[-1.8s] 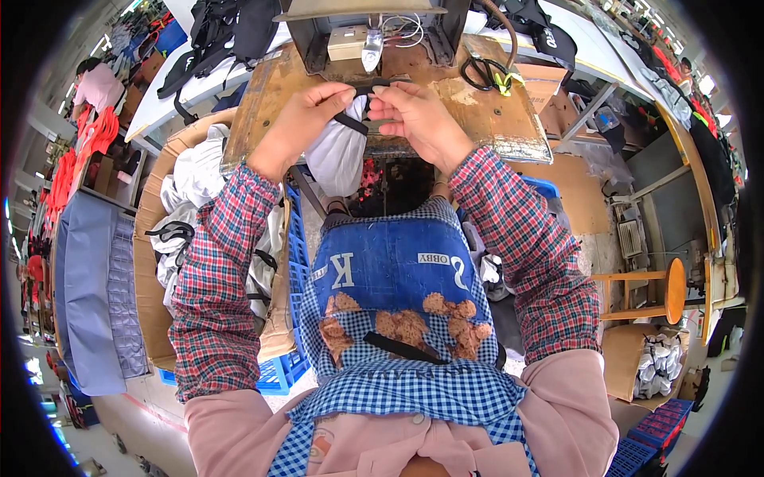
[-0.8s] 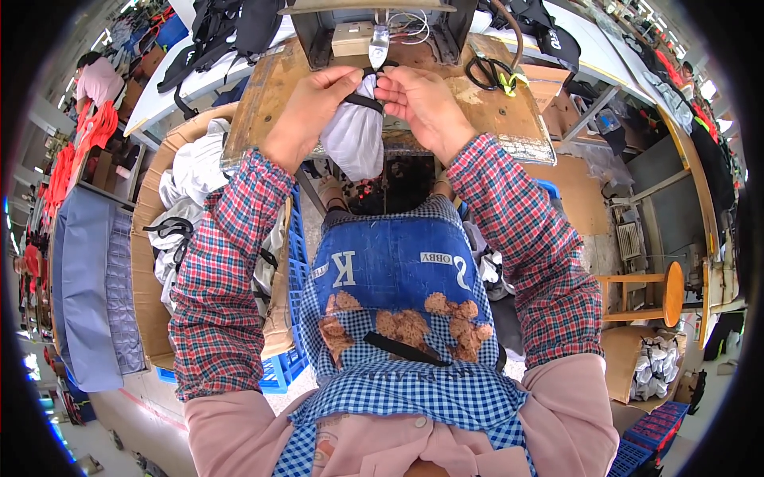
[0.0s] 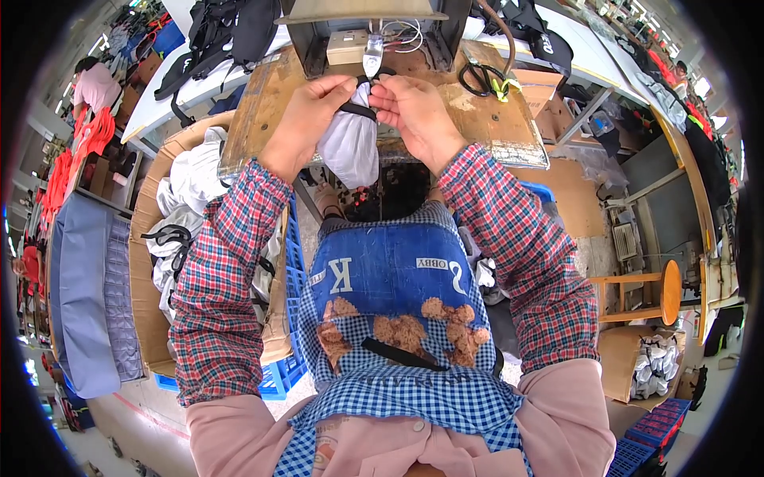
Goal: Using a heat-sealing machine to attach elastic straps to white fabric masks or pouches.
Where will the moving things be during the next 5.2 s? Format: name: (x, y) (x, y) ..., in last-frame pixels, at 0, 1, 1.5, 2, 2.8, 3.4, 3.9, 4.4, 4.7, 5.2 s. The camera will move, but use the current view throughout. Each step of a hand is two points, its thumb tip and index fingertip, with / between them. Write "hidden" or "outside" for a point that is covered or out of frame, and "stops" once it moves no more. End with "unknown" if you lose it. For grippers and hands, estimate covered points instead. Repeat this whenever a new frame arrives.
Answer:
white fabric pouch with black strap: (350, 143) (343, 187) (341, 191) (343, 191) (337, 168) (335, 164) (334, 161) (334, 167) (336, 161) (338, 143)
left hand: (353, 83)/(360, 84) (360, 120)/(367, 122) (361, 125)/(366, 128) (366, 126)/(369, 128) (358, 103)/(362, 108) (354, 98)/(359, 104) (353, 97)/(358, 100) (357, 107)/(356, 107) (356, 99)/(360, 103) (356, 83)/(362, 89)
right hand: (385, 75)/(376, 82) (375, 118)/(383, 114) (375, 116)/(380, 120) (380, 111)/(382, 115) (385, 98)/(382, 103) (378, 92)/(374, 100) (379, 89)/(373, 102) (373, 112)/(375, 105) (377, 104)/(376, 100) (379, 84)/(374, 86)

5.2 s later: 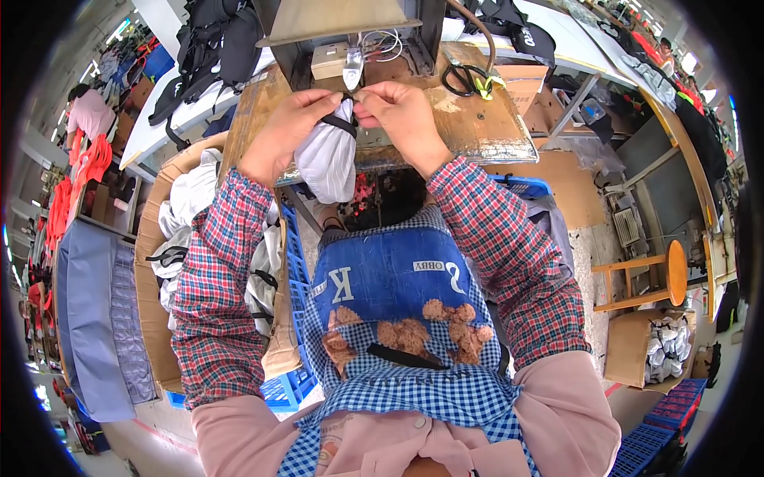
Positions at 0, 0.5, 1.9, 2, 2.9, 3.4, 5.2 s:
white fabric pouch with black strap: hidden hidden hidden hidden (166, 261) (319, 264) (328, 204)
left hand: (339, 97)/(346, 102) (337, 92)/(344, 96) (422, 404)/(457, 393) (357, 339)/(382, 326) (152, 261)/(150, 258) (289, 255)/(294, 238) (345, 161)/(352, 156)
right hand: (361, 95)/(357, 98) (360, 89)/(356, 92) (441, 236)/(441, 222) (441, 234)/(440, 221) (406, 229)/(403, 222) (337, 250)/(337, 223) (381, 149)/(376, 146)

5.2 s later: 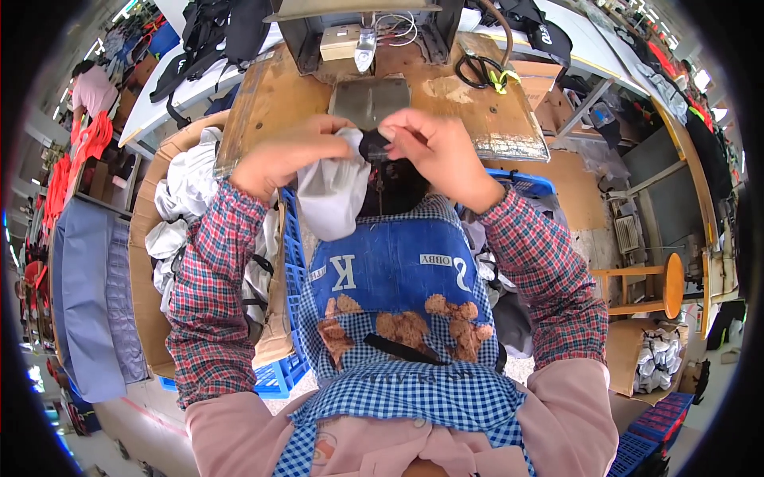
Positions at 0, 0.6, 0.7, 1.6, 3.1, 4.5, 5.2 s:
white fabric pouch with black strap: (332, 191) (324, 116) (324, 115) (321, 110) (351, 186) (347, 133) (352, 131)
left hand: (353, 147)/(360, 142) (330, 103)/(349, 83) (330, 98)/(347, 81) (328, 102)/(343, 77) (358, 183)/(357, 164) (354, 82)/(355, 83) (354, 78)/(358, 84)
right hand: (392, 137)/(386, 133) (382, 81)/(376, 81) (382, 80)/(376, 79) unknown

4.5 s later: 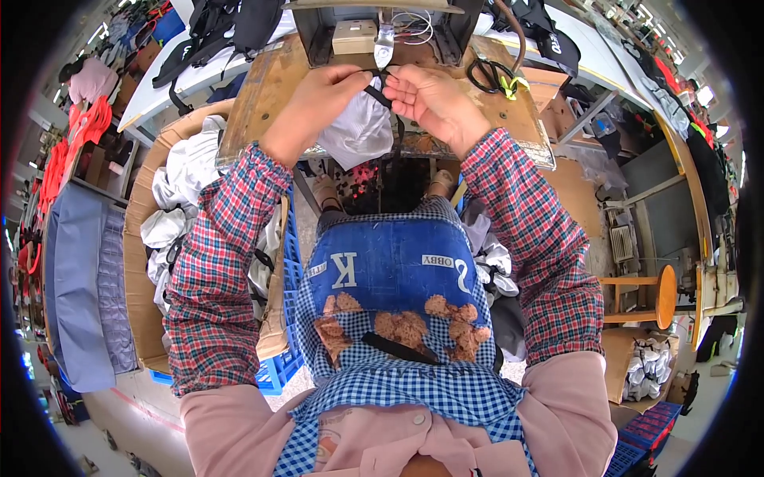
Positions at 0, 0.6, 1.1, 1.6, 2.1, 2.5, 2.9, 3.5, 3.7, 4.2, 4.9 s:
white fabric pouch with black strap: (357, 129) (363, 128) (363, 127) (358, 132) (359, 128) (349, 125) (345, 154) (332, 210) (396, 237) (526, 258) hidden
small black strap offcut: hidden hidden hidden (403, 70) (403, 62) (419, 60) (401, 256) (401, 256) hidden hidden hidden
left hand: (368, 78)/(368, 79) (369, 74)/(371, 80) (367, 73)/(371, 81) (365, 74)/(368, 83) (369, 74)/(369, 79) (355, 71)/(358, 78) (357, 96)/(361, 101) (346, 155)/(352, 163) (406, 195)/(405, 184) (366, 192)/(368, 171) (174, 223)/(171, 216)
right hand: (396, 66)/(386, 74) (397, 64)/(389, 71) (401, 63)/(392, 68) (408, 68)/(399, 74) (405, 59)/(398, 66) (420, 63)/(411, 69) (391, 117)/(393, 114) (366, 147)/(359, 149) (411, 236)/(406, 204) (515, 261)/(525, 243) (452, 202)/(449, 193)

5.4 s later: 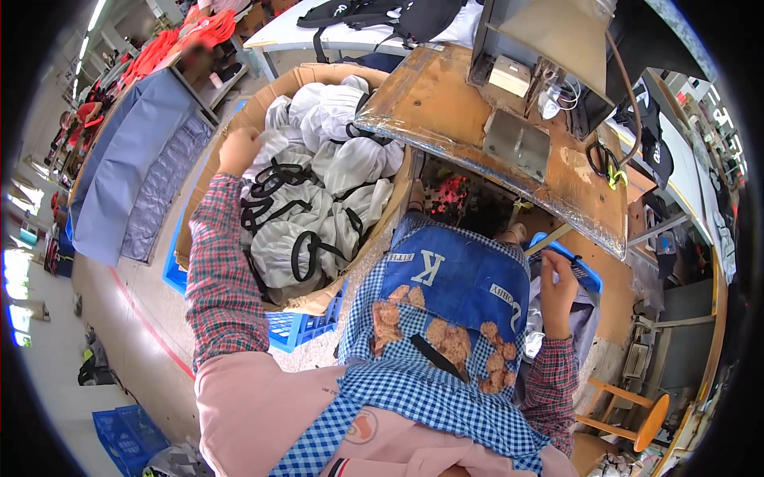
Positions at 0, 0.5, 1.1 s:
white fabric pouch with black strap: (270, 147) (422, 192) (453, 285)
left hand: (259, 141)/(255, 138) (420, 241)/(430, 227) (481, 275)/(474, 260)
right hand: (548, 260)/(548, 253) (463, 227)/(469, 230) (490, 256)/(481, 243)

